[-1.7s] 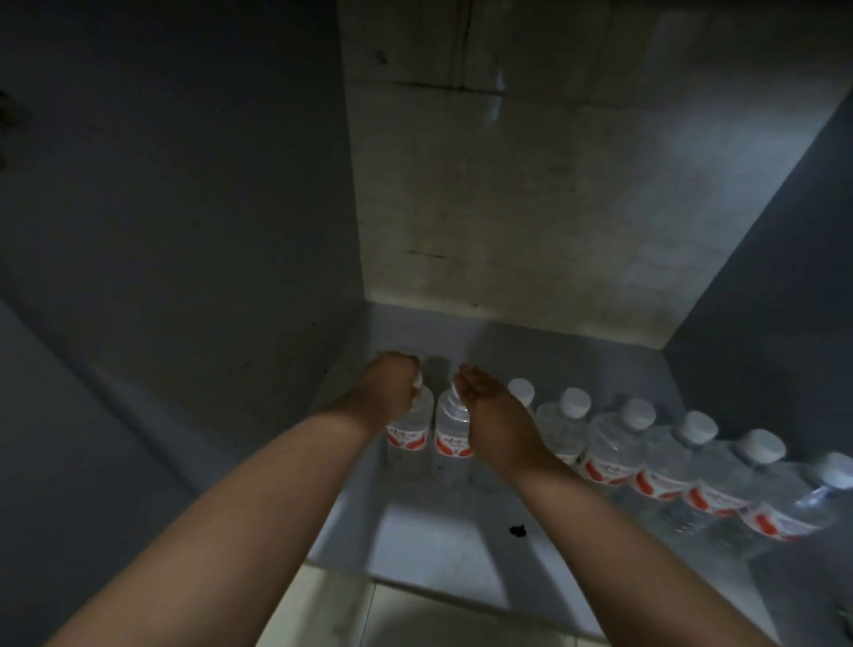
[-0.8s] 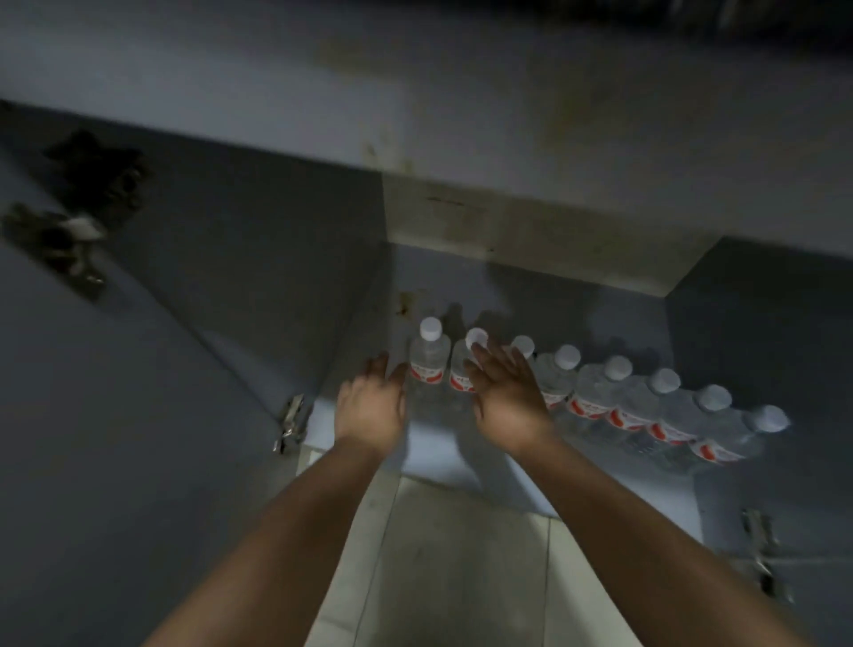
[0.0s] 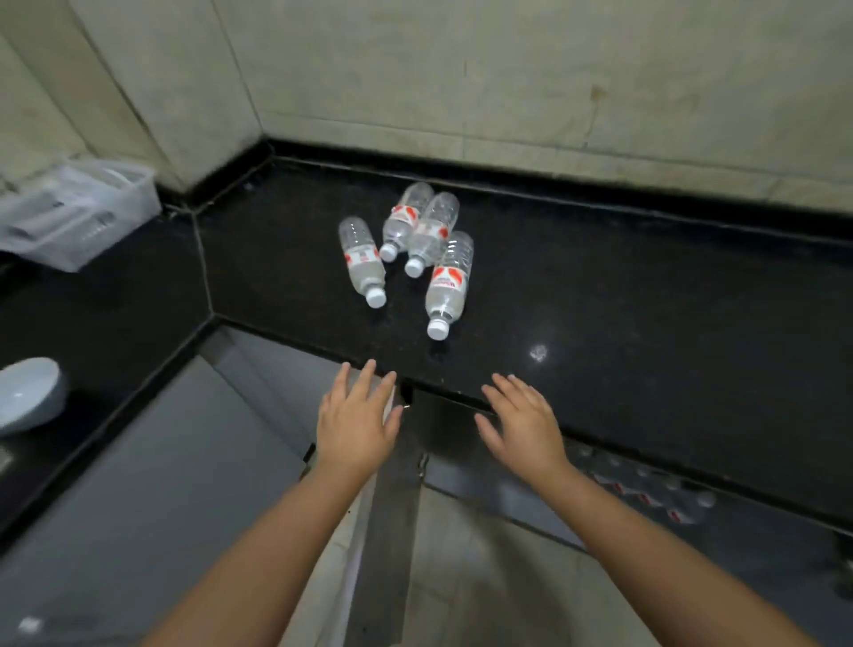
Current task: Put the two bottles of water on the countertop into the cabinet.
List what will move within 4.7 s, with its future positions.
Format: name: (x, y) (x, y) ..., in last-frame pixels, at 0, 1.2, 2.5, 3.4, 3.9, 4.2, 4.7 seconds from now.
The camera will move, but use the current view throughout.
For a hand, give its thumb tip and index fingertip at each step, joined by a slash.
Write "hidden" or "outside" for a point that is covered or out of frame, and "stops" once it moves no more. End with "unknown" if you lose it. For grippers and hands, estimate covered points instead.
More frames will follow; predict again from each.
clear water bottle with white cap: (363, 260) (357, 239) (533, 551) (478, 497) (477, 493) (471, 493) (451, 485)
clear water bottle with white cap: (449, 282) (446, 248) (612, 622) (524, 511) (522, 510) (520, 509) (474, 473)
left hand: (395, 410)/(389, 380) (372, 292)/(368, 293) (526, 539)/(526, 515) (472, 482)/(474, 473) (482, 468)/(474, 451) (470, 468)/(457, 462) (450, 463)/(443, 454)
right hand: (479, 429)/(489, 427) (437, 322)/(431, 318) (619, 603)/(597, 570) (531, 492)/(521, 482) (524, 494)/(519, 477) (523, 491)/(523, 471) (474, 455)/(478, 448)

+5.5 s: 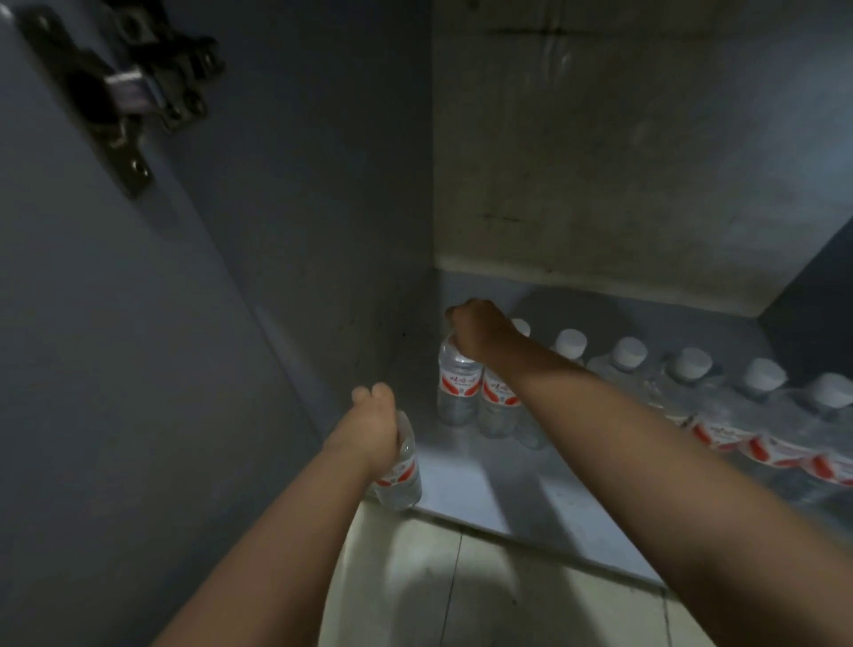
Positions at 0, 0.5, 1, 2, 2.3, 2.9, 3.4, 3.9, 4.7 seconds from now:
clear water bottle with white cap: (397, 467) (398, 463) (403, 384) (410, 361) stops
left hand: (390, 428)/(379, 407) (390, 412)/(375, 387) (400, 339)/(395, 326) (425, 389)/(395, 336) unknown
right hand: (454, 332)/(457, 325) (448, 331)/(447, 313) (462, 354)/(443, 302) (500, 406)/(499, 378) unknown

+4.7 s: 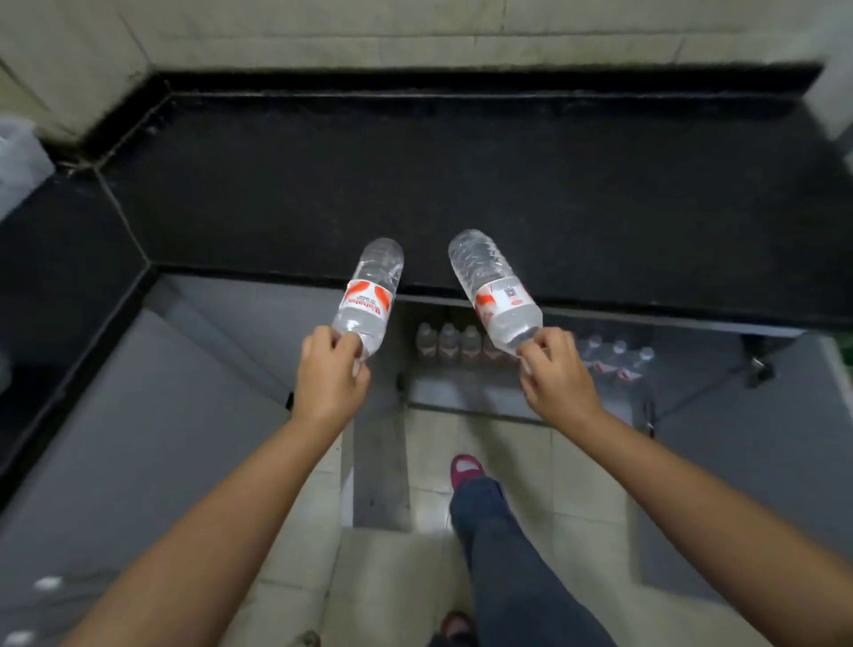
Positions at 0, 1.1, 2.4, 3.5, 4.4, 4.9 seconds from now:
clear water bottle with white cap: (369, 296) (579, 426) (547, 405) (549, 405) (617, 397) (610, 389)
clear water bottle with white cap: (494, 292) (647, 437) (590, 419) (632, 400) (633, 398) (640, 393)
left hand: (353, 382)/(351, 367) (577, 424)/(577, 412) (551, 389)/(555, 371) (553, 387)/(553, 363) (629, 375)/(625, 360) (580, 383)/(583, 365)
right hand: (529, 372)/(525, 349) (647, 425)/(653, 421) (592, 402)/(598, 391) (644, 379)/(647, 373) (636, 422)/(640, 393) (615, 392)/(618, 391)

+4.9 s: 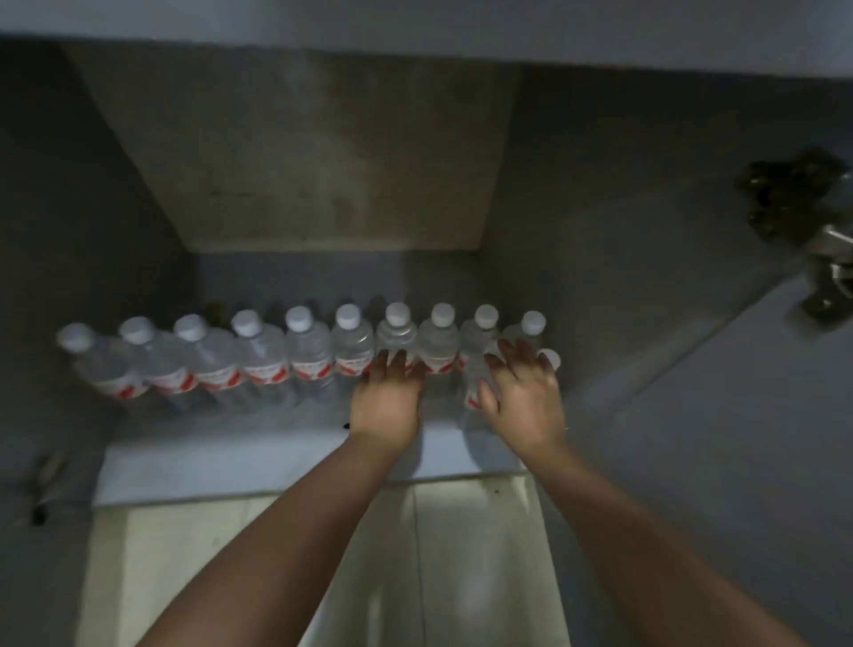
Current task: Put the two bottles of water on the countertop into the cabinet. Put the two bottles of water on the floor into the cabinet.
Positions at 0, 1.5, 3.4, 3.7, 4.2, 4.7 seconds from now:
clear water bottle with white cap: hidden hidden hidden outside (289, 539) (324, 442)
clear water bottle with white cap: hidden hidden hidden outside (421, 497) (410, 448)

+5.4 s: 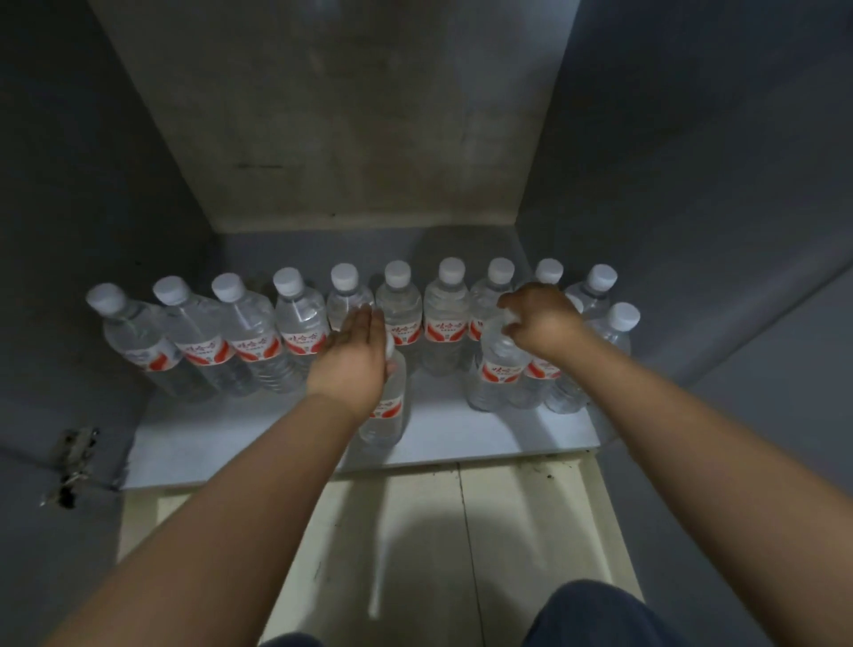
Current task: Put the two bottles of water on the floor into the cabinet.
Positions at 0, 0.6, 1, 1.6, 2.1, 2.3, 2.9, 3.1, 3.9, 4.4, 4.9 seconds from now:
clear water bottle with white cap: (384, 398) (425, 391) (463, 360) (454, 346) stops
clear water bottle with white cap: (500, 363) (502, 356) (503, 355) (498, 340) stops
left hand: (390, 353)/(373, 296) (428, 345)/(418, 316) (469, 313)/(451, 285) (386, 362)/(383, 321) outside unknown
right hand: (504, 321)/(494, 296) (502, 315)/(488, 279) (503, 315)/(491, 267) (490, 342)/(493, 333) outside unknown

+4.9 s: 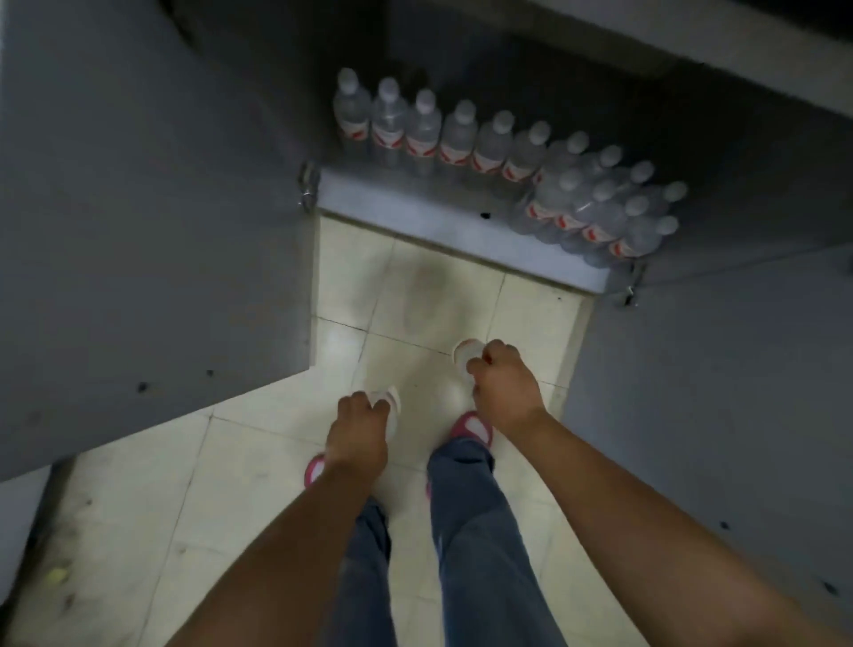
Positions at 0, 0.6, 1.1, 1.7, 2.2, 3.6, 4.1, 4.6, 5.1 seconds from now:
clear water bottle with white cap: (384, 411) (461, 247) (460, 212) (456, 217) (455, 217) (474, 191) (479, 199) (486, 194) (490, 190)
water bottle with red cap: (471, 360) (510, 243) (501, 222) (500, 224) (507, 226) (512, 207) (512, 205) (512, 205) (517, 201)
left hand: (367, 436)/(377, 407) (466, 242)/(466, 223) (467, 188)/(481, 153) (459, 198)/(478, 162) (455, 196)/(471, 160) (473, 171)/(489, 149) (500, 168)/(473, 157) (499, 172)/(501, 146) (484, 185)/(474, 174)
right hand: (493, 402)/(478, 383) (530, 243)/(528, 232) (509, 198)/(511, 187) (503, 188)/(525, 192) (505, 206)/(511, 185) (523, 187)/(525, 154) (525, 181)/(522, 150) (524, 173)/(521, 154) (526, 189)/(526, 185)

